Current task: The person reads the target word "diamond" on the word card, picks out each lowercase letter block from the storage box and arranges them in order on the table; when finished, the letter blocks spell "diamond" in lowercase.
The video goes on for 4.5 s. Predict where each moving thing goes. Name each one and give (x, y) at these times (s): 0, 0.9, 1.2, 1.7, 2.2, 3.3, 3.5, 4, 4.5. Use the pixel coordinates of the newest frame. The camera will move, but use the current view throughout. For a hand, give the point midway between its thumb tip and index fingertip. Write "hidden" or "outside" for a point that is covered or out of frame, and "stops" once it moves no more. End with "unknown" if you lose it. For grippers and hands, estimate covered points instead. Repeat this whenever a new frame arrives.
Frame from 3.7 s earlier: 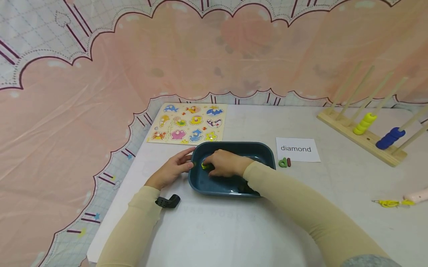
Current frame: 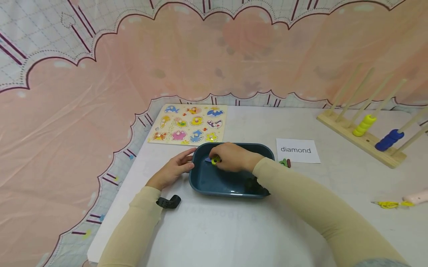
yellow letter a block: (215, 161) (237, 150) (247, 148) (261, 147) (275, 149) (300, 157) stops
right hand: (207, 161) (232, 149) (242, 148) (256, 145) (270, 149) (295, 156) stops

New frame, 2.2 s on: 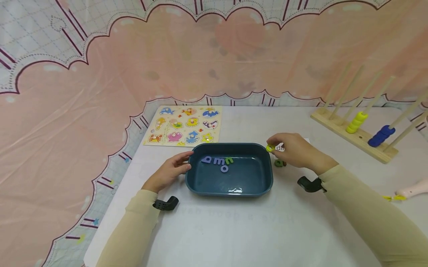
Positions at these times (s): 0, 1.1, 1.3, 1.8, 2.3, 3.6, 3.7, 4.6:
yellow letter a block: (270, 148) (295, 155) (295, 155) (296, 157) (294, 158) (290, 160) stops
right hand: (265, 148) (289, 154) (289, 155) (291, 155) (290, 157) (286, 159) (285, 160) (289, 154)

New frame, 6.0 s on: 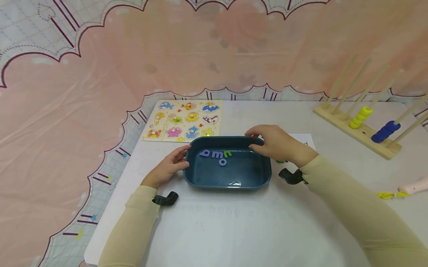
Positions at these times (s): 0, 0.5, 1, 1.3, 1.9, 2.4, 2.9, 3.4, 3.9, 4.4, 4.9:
purple letter m block: (217, 154) (217, 154) (217, 154) (217, 154) (216, 155) (216, 155) (215, 159) (214, 160) (214, 160) (212, 155) (227, 148)
right hand: (244, 142) (225, 146) (214, 150) (213, 152) (210, 155) (211, 155) (209, 160) (209, 159) (209, 160) (208, 156) (223, 149)

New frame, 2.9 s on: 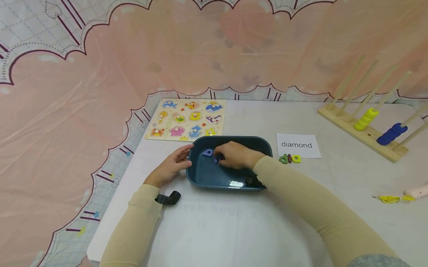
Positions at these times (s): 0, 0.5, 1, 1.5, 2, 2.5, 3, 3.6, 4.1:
purple letter m block: (217, 159) (217, 159) (217, 160) (215, 155) (230, 148) (252, 147) (276, 147) (301, 153) (307, 156)
right hand: (211, 159) (212, 159) (212, 160) (211, 155) (226, 149) (250, 147) (273, 148) (297, 154) (303, 156)

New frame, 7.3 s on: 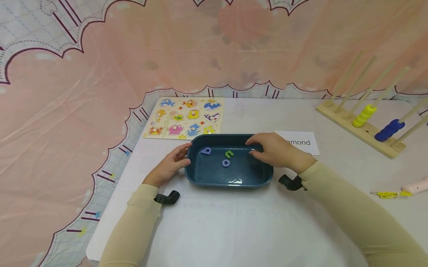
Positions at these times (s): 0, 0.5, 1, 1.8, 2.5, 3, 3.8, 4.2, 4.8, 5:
purple letter o block: (226, 163) (226, 163) (226, 163) (229, 166) (230, 166) (230, 166) (237, 156) (255, 150) (287, 146) (297, 146)
right hand: (244, 149) (232, 157) (225, 164) (224, 166) (224, 166) (224, 165) (232, 156) (250, 150) (282, 146) (291, 147)

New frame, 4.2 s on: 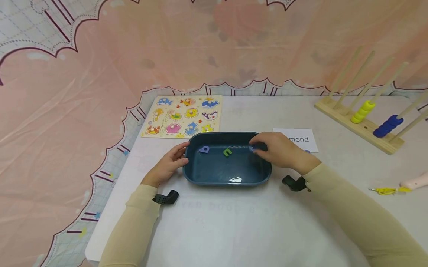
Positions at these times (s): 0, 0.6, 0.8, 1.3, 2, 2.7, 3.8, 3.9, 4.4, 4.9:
purple letter o block: (253, 148) (285, 144) (295, 144) (312, 147) (316, 152) (315, 152) (314, 154) (314, 154) (314, 154) hidden
right hand: (248, 148) (280, 144) (289, 145) (305, 147) (310, 152) (309, 153) (309, 148) (310, 143) (292, 136) (269, 142)

